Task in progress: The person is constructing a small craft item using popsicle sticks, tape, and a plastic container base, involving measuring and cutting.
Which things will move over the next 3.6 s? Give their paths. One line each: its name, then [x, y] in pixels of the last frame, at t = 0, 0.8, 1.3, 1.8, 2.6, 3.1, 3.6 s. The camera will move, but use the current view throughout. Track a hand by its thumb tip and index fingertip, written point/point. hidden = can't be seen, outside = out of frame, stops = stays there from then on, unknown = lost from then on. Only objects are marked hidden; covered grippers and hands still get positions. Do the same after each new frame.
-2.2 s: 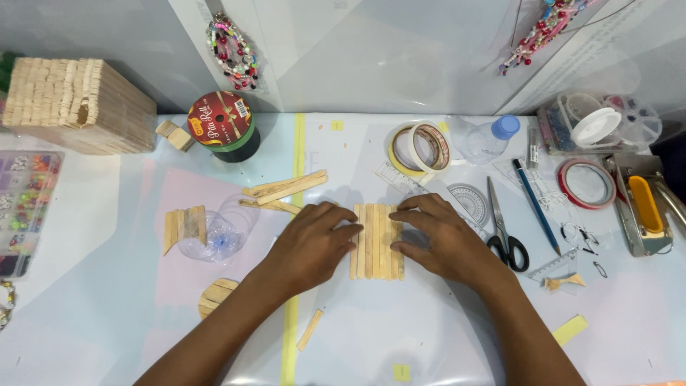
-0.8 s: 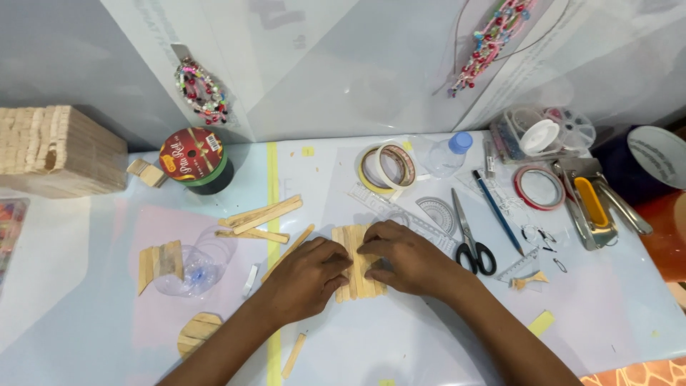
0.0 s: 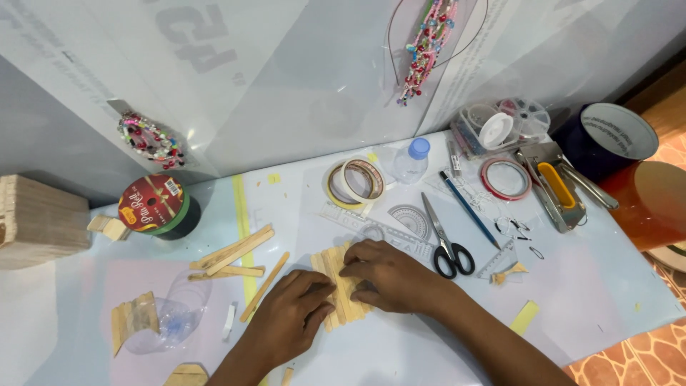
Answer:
thin white string: [482, 199] hidden hidden [470, 175] [441, 190] [512, 175] hidden
left hand: [331, 304]/[334, 290] [325, 299]/[332, 280] [322, 299]/[329, 283] [321, 300]/[330, 284] [321, 297]/[329, 283] [319, 296]/[329, 284] [341, 293]/[353, 278]
right hand: [354, 296]/[344, 274] [440, 195]/[438, 189] [431, 190]/[437, 192] [452, 182]/[452, 179] [440, 192]/[440, 188] [524, 141]/[525, 142] [643, 44]/[630, 51]

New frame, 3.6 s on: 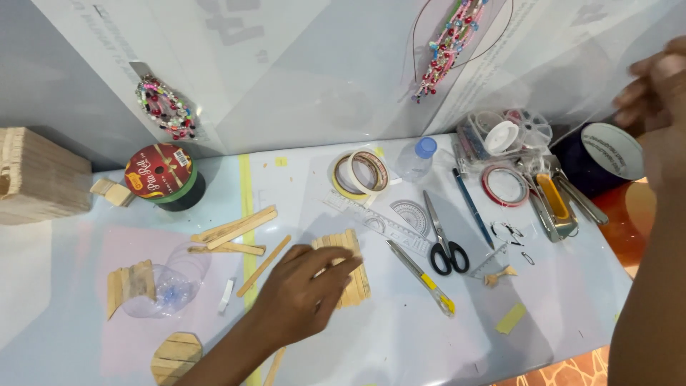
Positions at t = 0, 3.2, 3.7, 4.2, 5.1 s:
clear plastic bottle base: [160, 293] [160, 293] [160, 293] [160, 293] [148, 314]
thin white string: hidden [560, 127] [524, 170] [456, 196] [254, 272]
left hand: [346, 271]/[359, 257] [527, 148]/[533, 176] [480, 205]/[484, 208] [439, 94]/[463, 54] [128, 324]/[117, 308]
right hand: [653, 64]/[640, 70] [676, 95]/[678, 79] unknown

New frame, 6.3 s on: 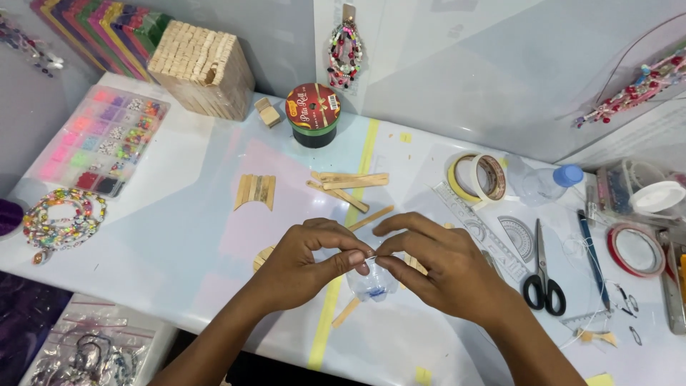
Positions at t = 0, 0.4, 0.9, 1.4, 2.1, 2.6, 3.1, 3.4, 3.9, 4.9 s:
clear plastic bottle base: [372, 280] [375, 282] [376, 270] [400, 262] [399, 180] [405, 181] [406, 180] [406, 180] [338, 192] [233, 193]
thin white string: [372, 257] [375, 262] [382, 251] [395, 231] [387, 225] [395, 211] [397, 209] [396, 206] [409, 206] [557, 306]
left hand: [365, 253]/[373, 262] [373, 267]/[380, 260] [369, 266]/[378, 260] [372, 258]/[378, 250] [388, 196]/[383, 182] [398, 204]/[390, 192] [402, 206]/[392, 196] [400, 203]/[390, 192] [302, 195]/[304, 179] [239, 197]/[229, 180]
right hand: [381, 260]/[381, 258] [387, 257]/[385, 259] [397, 240]/[392, 243] [412, 225]/[407, 220] [392, 237]/[386, 232] [397, 225]/[392, 223] [399, 220]/[393, 222] [399, 218]/[394, 222] [431, 221]/[425, 223] [565, 307]/[567, 317]

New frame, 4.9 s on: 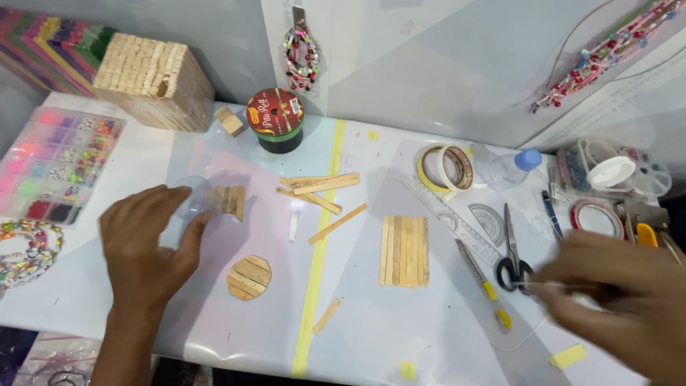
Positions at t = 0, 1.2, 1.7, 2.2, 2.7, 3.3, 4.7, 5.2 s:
thin white string: [525, 284] [498, 310] [387, 280] [378, 281] [380, 281] [381, 280] [471, 284] [503, 242]
clear plastic ruler: [452, 221] [452, 221] [452, 221] [452, 221] [452, 221] [452, 221] [473, 234] [478, 220]
left hand: [201, 209]/[188, 193] [448, 313]/[456, 308] [324, 280]/[331, 269] [307, 271]/[315, 270] [306, 270]/[311, 274] [310, 275]/[310, 274] [453, 232]/[451, 222] [467, 229]/[471, 219]
right hand: [533, 284]/[535, 293] [651, 323]/[646, 313] [446, 291]/[446, 292] [447, 291]/[453, 301] [447, 290]/[444, 287] [448, 294]/[441, 284] [482, 291]/[481, 286] [506, 246]/[504, 241]

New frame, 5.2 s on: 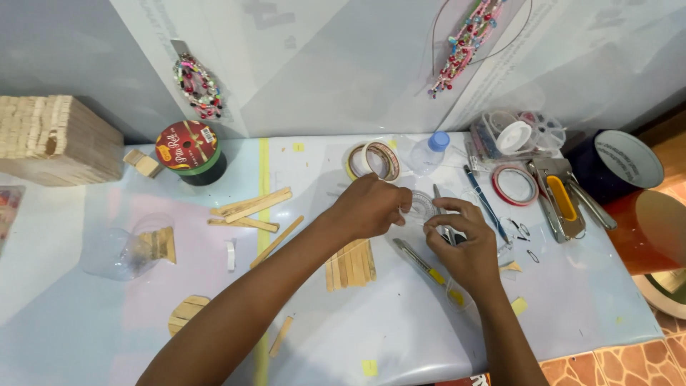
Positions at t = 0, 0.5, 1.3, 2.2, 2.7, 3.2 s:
thin white string: [427, 227] [392, 226] [367, 237] [362, 233] [370, 224] [368, 214]
clear plastic ruler: [402, 212] [381, 227] [358, 245] [332, 269] [348, 253] [351, 247]
left hand: [398, 222]/[399, 212] [383, 234]/[389, 223] [358, 253]/[361, 233] [350, 247]/[360, 233] [345, 248]/[353, 231] [348, 244]/[355, 227]
right hand: [430, 231]/[427, 227] [395, 232]/[391, 229] [380, 244]/[373, 243] [380, 236]/[374, 231] [400, 214]/[394, 208] [392, 213]/[389, 212]

